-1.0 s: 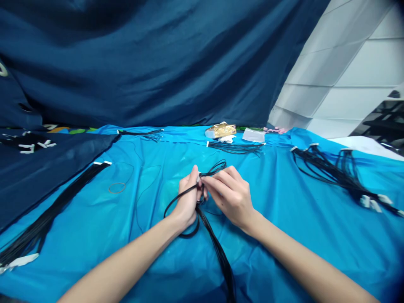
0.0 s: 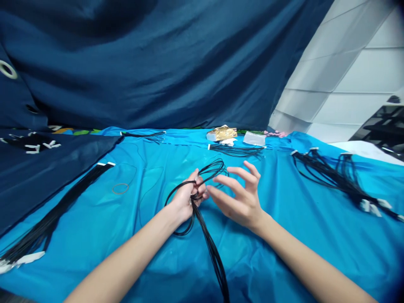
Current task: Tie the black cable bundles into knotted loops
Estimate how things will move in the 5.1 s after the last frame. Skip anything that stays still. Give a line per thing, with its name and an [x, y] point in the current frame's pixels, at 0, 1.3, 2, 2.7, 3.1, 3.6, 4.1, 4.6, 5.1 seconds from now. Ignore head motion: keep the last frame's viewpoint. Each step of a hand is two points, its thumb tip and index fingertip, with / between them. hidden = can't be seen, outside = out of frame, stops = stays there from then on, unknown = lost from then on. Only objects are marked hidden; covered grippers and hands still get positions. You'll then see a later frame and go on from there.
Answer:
black cable bundle with white connector: [194, 205] [196, 204] [191, 200] [187, 192] [190, 194] [194, 199] stops
right hand: [211, 191]/[209, 193] [217, 188]/[212, 187] [243, 157]/[241, 160] [216, 165]/[214, 169] [195, 174]/[194, 179] [198, 177]/[197, 182] [198, 178]/[198, 184] [198, 178]/[197, 182] [200, 178]/[196, 176]

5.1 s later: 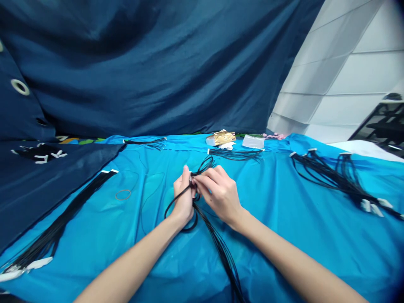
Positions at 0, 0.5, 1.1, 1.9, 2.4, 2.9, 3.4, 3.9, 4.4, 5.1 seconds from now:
black cable bundle with white connector: [194, 202] [183, 198] [185, 199] [190, 205] stops
left hand: [186, 166]/[191, 185] [184, 167]/[186, 179] [190, 166]/[191, 179] [196, 174]/[195, 187] [196, 173]/[195, 184] [196, 170]/[195, 184] [189, 167]/[194, 184] stops
right hand: [198, 183]/[195, 181] [210, 184]/[215, 182] [205, 190]/[201, 188] [196, 207]/[193, 211] [201, 196]/[195, 196] [238, 159]/[233, 146] [206, 184]/[206, 186] stops

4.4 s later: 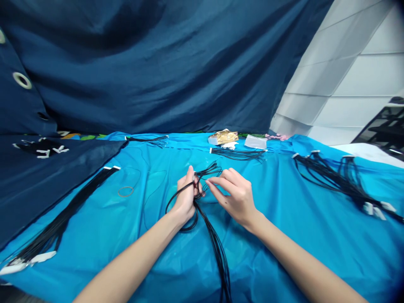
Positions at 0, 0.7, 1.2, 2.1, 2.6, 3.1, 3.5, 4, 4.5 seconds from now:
left hand: [193, 165]/[198, 183] [194, 165]/[199, 184] [200, 167]/[201, 186] [197, 166]/[196, 182] [201, 170]/[199, 185] [203, 169]/[200, 184] [198, 167]/[198, 182] [190, 164]/[195, 182] [191, 164]/[196, 183]
right hand: [209, 183]/[209, 184] [209, 183]/[208, 183] [206, 185]/[203, 184] [211, 183]/[214, 185] [202, 209]/[194, 209] [216, 179]/[211, 179] [227, 173]/[223, 170] [208, 184]/[209, 191] [208, 183]/[210, 192]

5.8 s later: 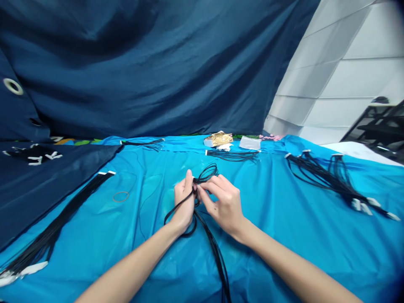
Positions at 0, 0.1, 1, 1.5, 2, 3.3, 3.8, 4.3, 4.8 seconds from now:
black cable bundle with white connector: [194, 210] [194, 210] [187, 205] [187, 205] [187, 205] [191, 206] [192, 208] [190, 206] [187, 206]
left hand: [194, 172]/[192, 191] [195, 172]/[193, 191] [191, 167]/[194, 182] [193, 167]/[192, 185] unknown
right hand: [200, 188]/[198, 193] [200, 188]/[199, 192] [206, 185]/[212, 186] [199, 209]/[191, 214] [206, 194]/[200, 193] [207, 187]/[205, 188] [207, 189]/[203, 189] [206, 193]/[201, 187] [210, 186]/[223, 186]

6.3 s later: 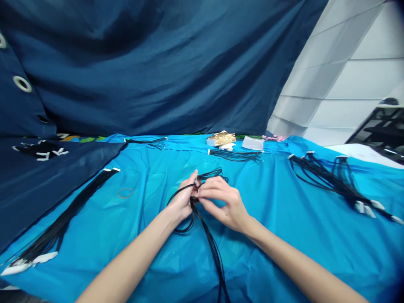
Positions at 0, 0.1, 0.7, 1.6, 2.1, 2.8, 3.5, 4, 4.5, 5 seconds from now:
left hand: [201, 171]/[198, 184] [202, 171]/[197, 184] [191, 165]/[196, 182] [193, 167]/[196, 186] [195, 170]/[197, 188] [187, 162]/[191, 178] [194, 164]/[193, 184] [197, 166]/[195, 185] [199, 167]/[196, 184] [196, 166]/[196, 183]
right hand: [202, 199]/[196, 198] [206, 191]/[200, 191] [211, 184]/[211, 190] [206, 185]/[205, 192] [204, 186]/[203, 194] [214, 184]/[224, 185] [200, 206]/[197, 208] [200, 205]/[197, 206] [197, 205]/[192, 203] [216, 179]/[212, 180]

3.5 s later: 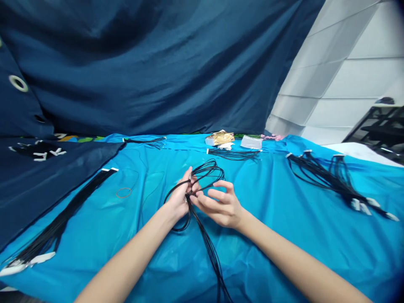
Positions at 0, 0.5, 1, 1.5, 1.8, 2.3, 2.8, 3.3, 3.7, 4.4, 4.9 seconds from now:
right hand: [198, 205]/[195, 208] [198, 204]/[195, 205] [195, 205]/[190, 202] [214, 178]/[210, 179] [245, 159]/[244, 145] [205, 186]/[203, 187] [204, 185]/[204, 188] [205, 187]/[203, 188] [205, 188]/[201, 184] [201, 211]/[196, 208] [200, 215]/[195, 214]

